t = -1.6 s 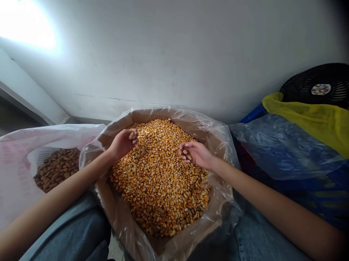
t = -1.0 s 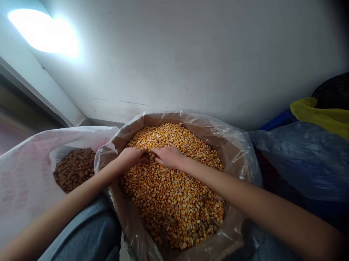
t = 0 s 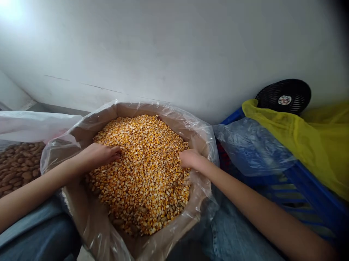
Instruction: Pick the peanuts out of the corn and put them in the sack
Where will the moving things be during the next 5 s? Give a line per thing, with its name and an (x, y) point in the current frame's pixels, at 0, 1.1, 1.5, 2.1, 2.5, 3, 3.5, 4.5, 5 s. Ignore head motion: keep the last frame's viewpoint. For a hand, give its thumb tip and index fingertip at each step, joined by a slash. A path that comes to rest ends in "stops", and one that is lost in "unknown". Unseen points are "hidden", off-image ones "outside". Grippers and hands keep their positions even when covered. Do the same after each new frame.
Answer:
handful of peanuts in shells: hidden hidden hidden hidden hidden hidden (174, 154) (166, 158) (167, 152)
handful of peanuts in shells: hidden hidden hidden hidden hidden hidden (138, 156) (140, 166) (147, 177)
left hand: (118, 157)/(117, 154) (140, 208)/(139, 213) (139, 213)/(138, 218) (145, 165)/(143, 164) (149, 167)/(146, 164) (153, 153)/(150, 155) (152, 147)/(156, 148) (157, 155)/(153, 163) (167, 212)/(172, 208)
right hand: (181, 165)/(182, 164) (177, 179)/(176, 180) (175, 188)/(174, 187) (173, 165)/(174, 164) (173, 167)/(173, 165) (171, 166)/(173, 165) (168, 150)/(166, 150) (157, 151)/(159, 155) (160, 146)/(162, 151)

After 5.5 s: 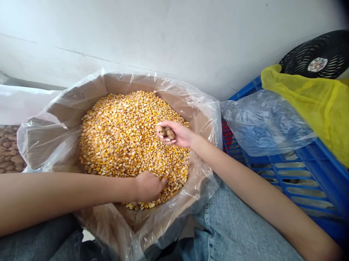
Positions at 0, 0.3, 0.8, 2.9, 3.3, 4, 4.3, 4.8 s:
handful of peanuts in shells: (167, 133) (168, 132) (168, 131) (170, 128) (170, 132) (171, 132) (168, 153) hidden
handful of peanuts in shells: (152, 169) (157, 174) (160, 158) hidden hidden (143, 197) (139, 193) (132, 183)
left hand: (160, 191)/(162, 185) (170, 174)/(170, 173) (168, 156)/(170, 157) unknown
right hand: (158, 125)/(161, 132) (159, 124)/(163, 130) (160, 123)/(162, 129) (165, 118)/(166, 126) (165, 126)/(164, 127) (162, 126)/(162, 126) (154, 152)/(154, 152) (161, 190)/(161, 187)

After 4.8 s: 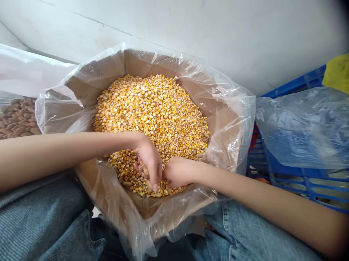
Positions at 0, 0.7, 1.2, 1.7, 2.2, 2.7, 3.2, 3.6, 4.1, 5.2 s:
handful of peanuts in shells: (145, 172) (157, 160) hidden hidden hidden hidden hidden hidden hidden hidden
left hand: (158, 193)/(148, 193) (177, 164)/(166, 166) (167, 178)/(169, 181) (164, 169)/(163, 167) (162, 165)/(162, 162) (166, 165)/(165, 162) (177, 180)/(176, 176) (178, 188)/(176, 184) (171, 185)/(172, 187) (168, 172)/(171, 170)
right hand: (171, 182)/(170, 179) (167, 185)/(168, 183) (182, 154)/(182, 154) (179, 181)/(178, 181) (169, 188)/(170, 193) (171, 185)/(172, 185) (185, 154)/(181, 152) (182, 151)/(176, 148) (187, 156)/(185, 156) (183, 188)/(185, 180)

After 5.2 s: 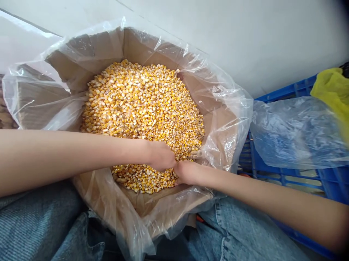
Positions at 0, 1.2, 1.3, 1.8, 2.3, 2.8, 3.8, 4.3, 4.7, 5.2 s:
handful of peanuts in shells: hidden (183, 179) (183, 179) (182, 180) (184, 180) (180, 181) (173, 155) hidden hidden hidden
left hand: (166, 170)/(167, 167) (163, 163)/(164, 164) (163, 164)/(164, 164) (163, 163)/(163, 162) (161, 163)/(162, 162) (162, 161)/(161, 160) outside (61, 110)/(71, 108) (75, 108)/(83, 103) (180, 193)/(175, 191)
right hand: (178, 184)/(179, 176) (169, 176)/(180, 183) (169, 176)/(181, 182) (170, 179)/(180, 183) (171, 184)/(180, 186) (169, 188)/(172, 187) (153, 145)/(158, 150) unknown

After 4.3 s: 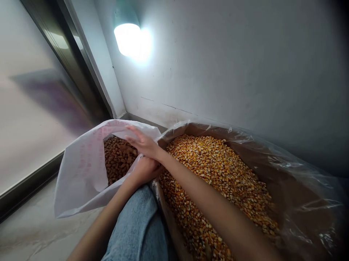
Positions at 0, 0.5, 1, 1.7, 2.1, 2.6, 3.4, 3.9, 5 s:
left hand: (162, 165)/(163, 163) (170, 165)/(170, 161) outside (246, 260)/outside (233, 174)/(241, 174) (231, 241)/(242, 235) (233, 166)/(234, 160) (222, 213)/(232, 208) (221, 162)/(228, 159)
right hand: (128, 136)/(126, 127) (224, 239)/(214, 231) (208, 214)/(199, 215) (247, 174)/(241, 162) (259, 167)/(252, 159) (257, 164)/(250, 162) (255, 165)/(248, 166) (254, 165)/(248, 164) (251, 165)/(244, 164)

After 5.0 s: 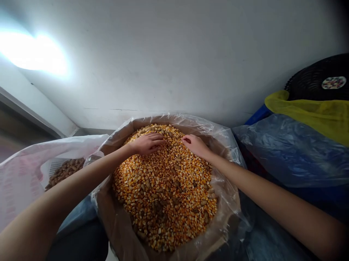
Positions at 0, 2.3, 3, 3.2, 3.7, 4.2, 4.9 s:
left hand: (159, 148)/(166, 143) (128, 133)/(131, 131) (127, 126)/(131, 133) (150, 133)/(148, 132) (139, 122)/(142, 127) (131, 124)/(133, 129) (139, 141)/(135, 141)

